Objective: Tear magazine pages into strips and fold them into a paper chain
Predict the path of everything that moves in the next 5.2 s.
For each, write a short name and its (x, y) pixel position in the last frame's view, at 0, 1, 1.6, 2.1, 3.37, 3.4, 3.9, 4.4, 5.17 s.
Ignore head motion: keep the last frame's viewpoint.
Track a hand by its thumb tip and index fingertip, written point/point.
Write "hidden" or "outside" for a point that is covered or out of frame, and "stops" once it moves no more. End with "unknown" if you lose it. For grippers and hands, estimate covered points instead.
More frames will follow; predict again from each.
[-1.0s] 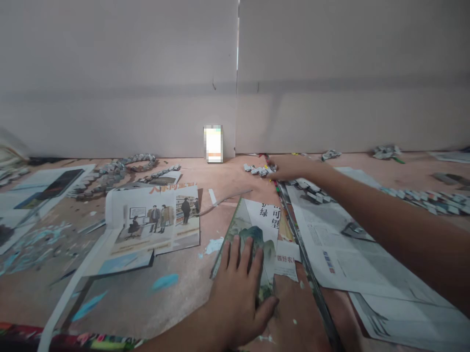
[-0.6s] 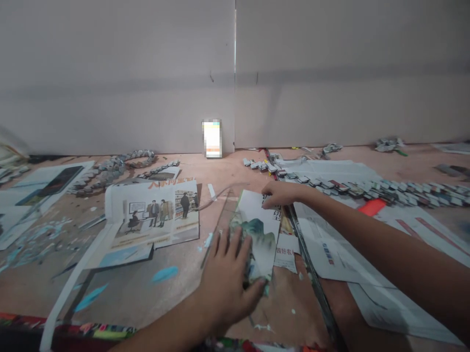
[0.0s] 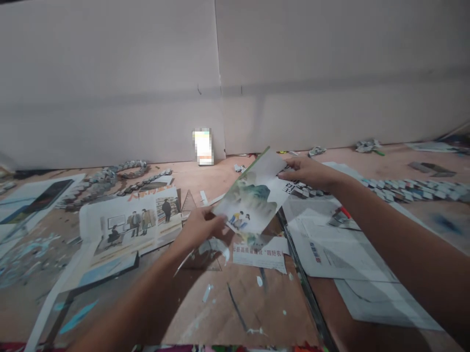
magazine page with green mountain illustration: (253, 194) (225, 224) (227, 219) (237, 212) (240, 166) (239, 166) (249, 194) (252, 212) (270, 232)
clear plastic triangle ruler: (197, 240) (197, 240) (197, 240) (197, 240) (197, 240) (197, 240) (197, 240) (192, 239) (186, 239)
left hand: (226, 215)/(225, 215) (236, 183)/(235, 193) (240, 186)/(233, 198) (240, 181)/(232, 193) (211, 162)/(214, 163) (211, 161)/(215, 164) (205, 231)/(206, 220) unknown
right hand: (277, 178)/(274, 178) (244, 180)/(243, 186) (240, 186)/(241, 191) (245, 172)/(250, 180) (267, 154)/(264, 157) (267, 154)/(263, 156) (271, 179)/(268, 170) (274, 209)/(277, 202) (317, 284)/(279, 248)

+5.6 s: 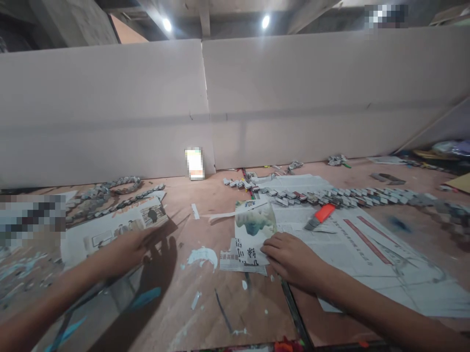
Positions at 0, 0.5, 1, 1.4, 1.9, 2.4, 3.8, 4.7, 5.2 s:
magazine page with green mountain illustration: (253, 235) (245, 231) (210, 239) (210, 249) stops
clear plastic triangle ruler: (153, 240) (132, 201) (147, 205) (195, 241) (195, 243) (192, 239) stops
left hand: (145, 240)/(166, 231) (130, 197)/(129, 179) (147, 199)/(147, 179) (188, 242)/(215, 229) (213, 251)/(226, 231) (214, 241)/(225, 230) (215, 233)/(218, 223) stops
right hand: (271, 260)/(264, 258) (231, 233)/(227, 221) (222, 236)/(222, 215) (234, 195)/(227, 196) (222, 207)/(218, 206) (213, 211)/(213, 212) (202, 214)/(202, 215) stops

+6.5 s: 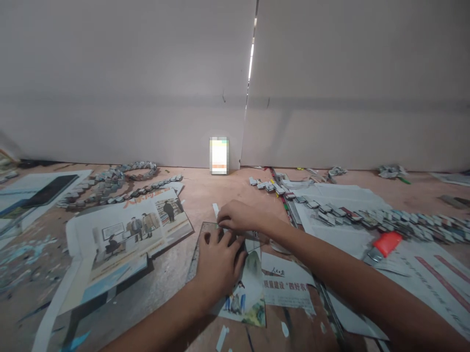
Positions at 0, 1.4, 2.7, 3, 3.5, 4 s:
magazine page with green mountain illustration: (243, 277) (244, 273) (234, 268) (231, 271) (259, 257) (267, 240)
clear plastic triangle ruler: (214, 248) (216, 248) (220, 239) (197, 216) stops
left hand: (243, 251)/(245, 238) (244, 251)/(246, 237) (227, 234)/(230, 231) (206, 222)/(207, 210) (222, 216)/(229, 220) (252, 223)/(233, 193)
right hand: (223, 224)/(220, 229) (240, 226)/(241, 225) (264, 284)/(253, 244) (251, 347)/(235, 276) (277, 269)/(266, 250) (309, 242)/(299, 210)

